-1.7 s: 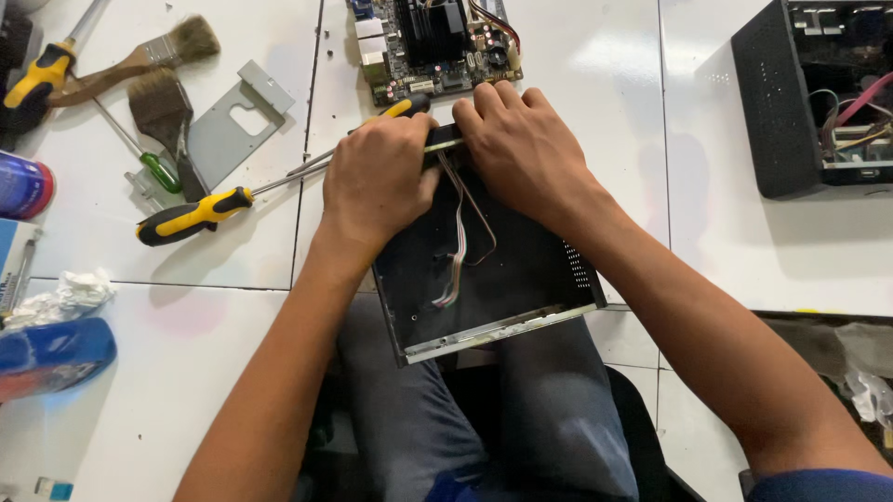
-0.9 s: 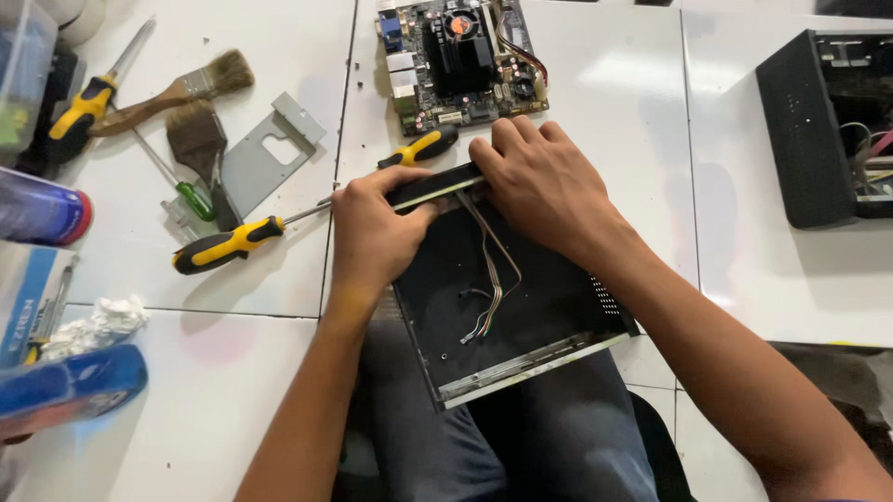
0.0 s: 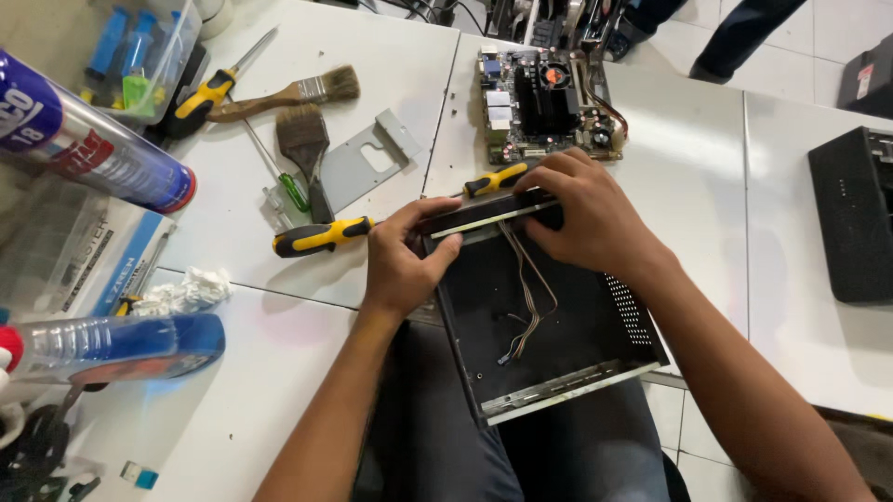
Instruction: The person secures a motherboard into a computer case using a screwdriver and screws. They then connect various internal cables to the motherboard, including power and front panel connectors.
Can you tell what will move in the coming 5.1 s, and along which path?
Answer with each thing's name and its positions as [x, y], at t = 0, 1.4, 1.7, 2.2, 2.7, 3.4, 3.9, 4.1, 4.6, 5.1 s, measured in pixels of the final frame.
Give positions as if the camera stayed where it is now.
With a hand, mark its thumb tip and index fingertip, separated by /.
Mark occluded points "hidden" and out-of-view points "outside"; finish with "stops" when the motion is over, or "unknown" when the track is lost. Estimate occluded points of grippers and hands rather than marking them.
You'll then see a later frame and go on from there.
empty black computer case with loose wires: [541, 307] [536, 309] [527, 311] [534, 307] [603, 320] [603, 321] [539, 320] [521, 318] [508, 314] [561, 311]
wide dark-handled paintbrush: [307, 156] [325, 167] [325, 171] [413, 125] [600, 142] [618, 154] [411, 177] [343, 191] outside hidden
left hand: [460, 238]/[459, 203] [459, 234]/[458, 213] [459, 220]/[447, 233] [452, 234]/[463, 203] [537, 234]/[550, 206] [549, 237]/[564, 207] [475, 242]/[486, 206] [453, 240]/[465, 205] [421, 243]/[412, 218] [494, 232]/[507, 203]
right hand: [526, 226]/[520, 192] [347, 198]/[317, 183] [337, 211]/[317, 193] [415, 110]/[414, 111] [639, 139]/[623, 133] [652, 160]/[649, 136] [488, 128]/[496, 128] [419, 118]/[422, 123] [305, 172]/[291, 156] [572, 237]/[562, 208]

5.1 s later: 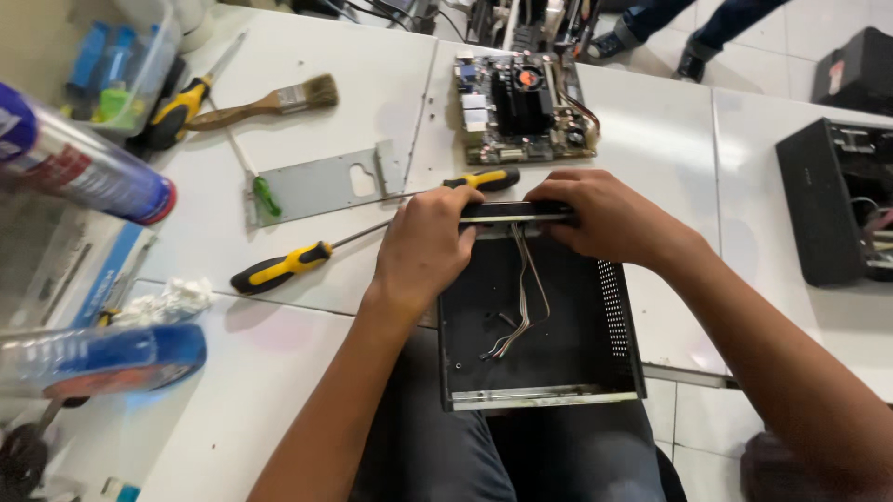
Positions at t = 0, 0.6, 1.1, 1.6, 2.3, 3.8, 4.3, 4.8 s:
empty black computer case with loose wires: [537, 304] [649, 274] [645, 268] [654, 270] [637, 275] [593, 287] [551, 280] [551, 280]
left hand: [469, 230]/[479, 200] [592, 206]/[597, 184] [592, 199]/[598, 174] [581, 195]/[592, 184] [583, 190]/[598, 193] [530, 220]/[515, 178] [471, 194]/[480, 180] [467, 209]/[471, 202]
right hand: [544, 231]/[533, 203] [652, 210]/[647, 189] [634, 207]/[639, 182] [675, 184]/[652, 180] [658, 205]/[641, 181] [586, 215]/[564, 179] [501, 188]/[481, 156] [256, 214]/[246, 189]

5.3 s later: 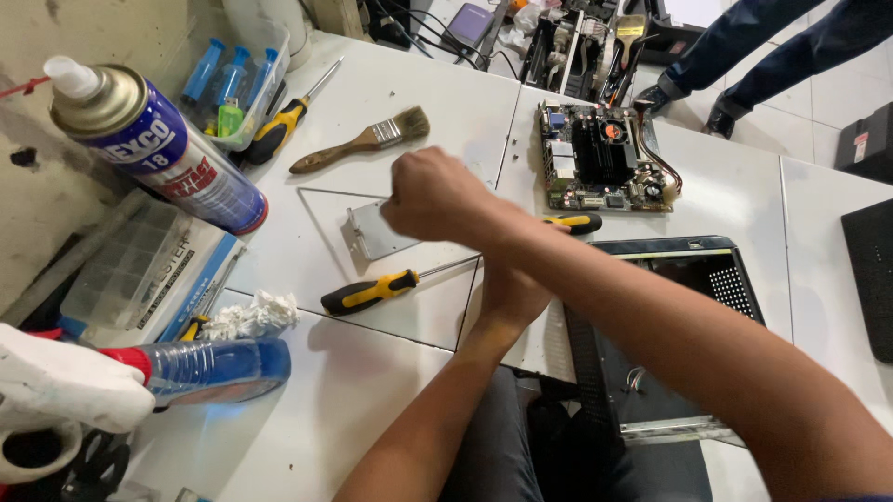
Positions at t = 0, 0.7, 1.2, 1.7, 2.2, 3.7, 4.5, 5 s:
wooden-handled paintbrush: [363, 141] [363, 141] [363, 141] [351, 162] [337, 185] stops
green-handled screwdriver: [384, 197] [624, 195] [617, 135] [470, 126] [557, 130] [647, 197] stops
left hand: [558, 241]/[561, 233] [561, 244]/[572, 231] [568, 252]/[581, 240] [568, 249]/[582, 240] [556, 245]/[570, 235] [489, 240]/[488, 236] [488, 251]/[500, 247] [501, 244]/[509, 233]
right hand: [396, 206]/[406, 209] [643, 195]/[631, 191] [626, 132]/[619, 127] [475, 120]/[468, 125] [572, 138]/[563, 127] [666, 202]/[653, 191] stops

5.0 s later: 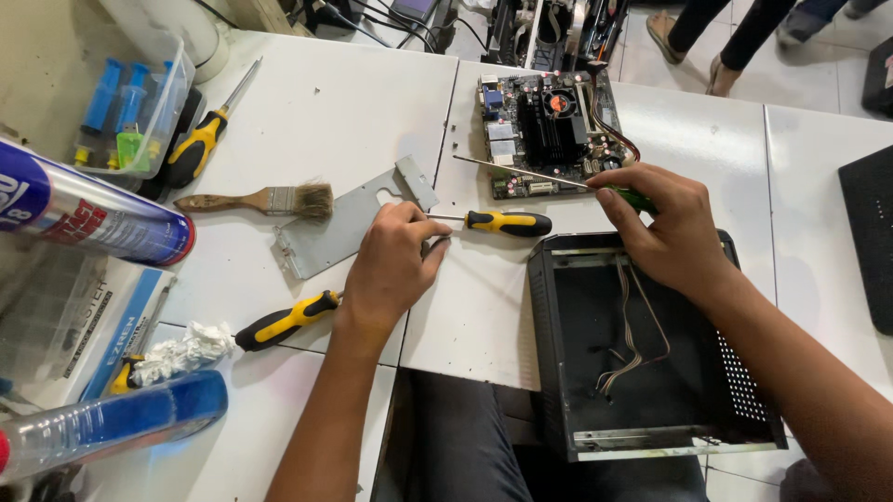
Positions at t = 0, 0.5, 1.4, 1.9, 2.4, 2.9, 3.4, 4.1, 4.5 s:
green-handled screwdriver: [586, 185] [587, 185] [593, 217] [592, 219] [608, 212] [666, 222] [657, 238] [668, 237] [659, 238]
small metal screw: hidden hidden [454, 231] [455, 232] [458, 215] [462, 259] hidden hidden hidden
left hand: [442, 244]/[449, 231] [456, 254]/[459, 247] [458, 240]/[442, 194] [459, 242]/[449, 206] [472, 233]/[453, 182] [467, 243]/[464, 224] [435, 251]/[433, 259] [411, 230]/[417, 219] [434, 243]/[438, 228]
right hand: [603, 185]/[588, 177] [602, 185]/[588, 181] [597, 212]/[605, 211] [597, 214]/[605, 214] [615, 208]/[621, 210] [673, 223]/[677, 221] [665, 238]/[667, 238] [675, 236]/[677, 239] [665, 236]/[669, 237]

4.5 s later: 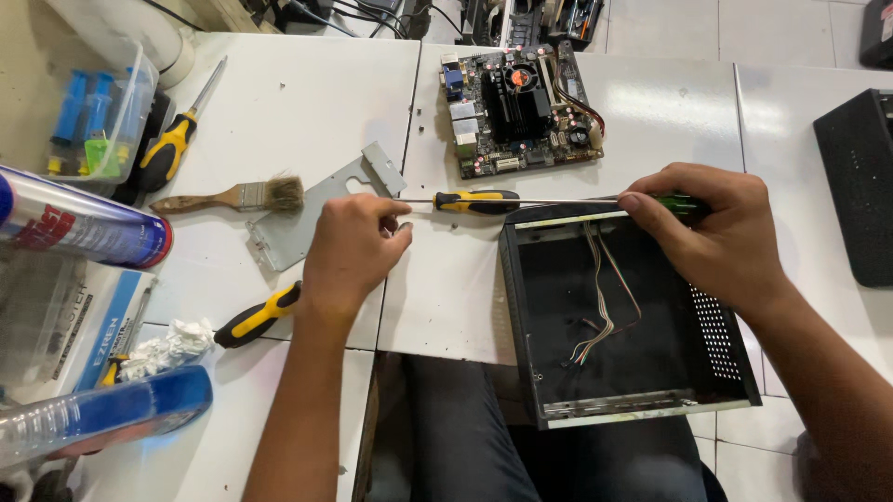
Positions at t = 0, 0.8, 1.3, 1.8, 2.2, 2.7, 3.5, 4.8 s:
green-handled screwdriver: [617, 202] [621, 206] [631, 213] [621, 215] [624, 223] [625, 234] [618, 239] [631, 290]
small metal screw: hidden hidden hidden [425, 194] [443, 207] [454, 231] [469, 232] [503, 239]
left hand: [403, 226]/[407, 211] [388, 216]/[388, 222] [434, 209]/[428, 205] [411, 196]/[411, 180] [432, 205]/[439, 190] [450, 239]/[449, 215] [472, 246]/[464, 228] [507, 261]/[507, 223]
right hand: [622, 200]/[627, 201] [628, 205]/[633, 205] [642, 204]/[641, 201] [630, 214]/[633, 211] [630, 223]/[629, 219] [632, 232]/[629, 228] [630, 238]/[632, 241] [648, 297]/[632, 317]

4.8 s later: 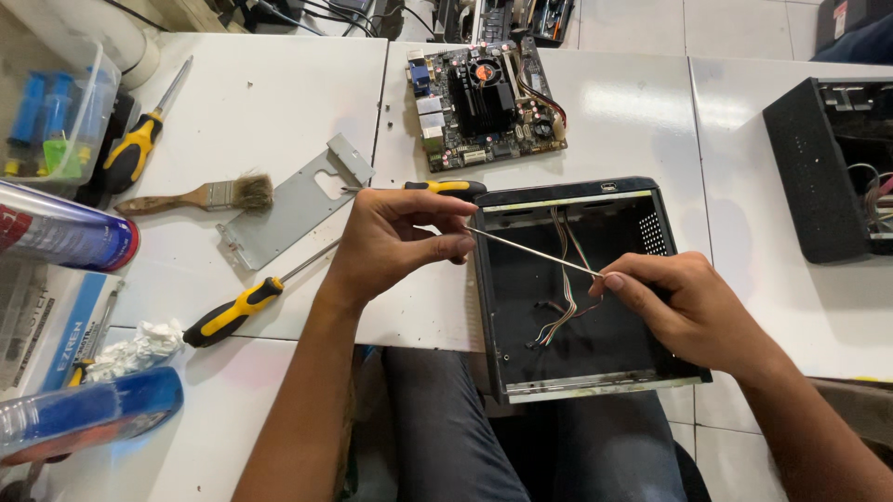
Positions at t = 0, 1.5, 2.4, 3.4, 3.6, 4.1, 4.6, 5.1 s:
green-handled screwdriver: [594, 275] [598, 239] [536, 157] [412, 245] stops
short yellow and black screwdriver: [426, 187] [426, 187] [426, 187] [444, 189] [525, 224] [562, 240] [580, 233] [567, 244]
small metal screw: [467, 227] hidden hidden hidden [343, 214] [409, 235] [446, 238] [459, 241]
right hand: [608, 280]/[596, 300] [595, 265]/[589, 258] [545, 173]/[534, 156] [455, 200]/[445, 163] [544, 232]/[548, 211] [575, 229]/[578, 229] [592, 228]/[597, 223] [580, 240]/[584, 232]

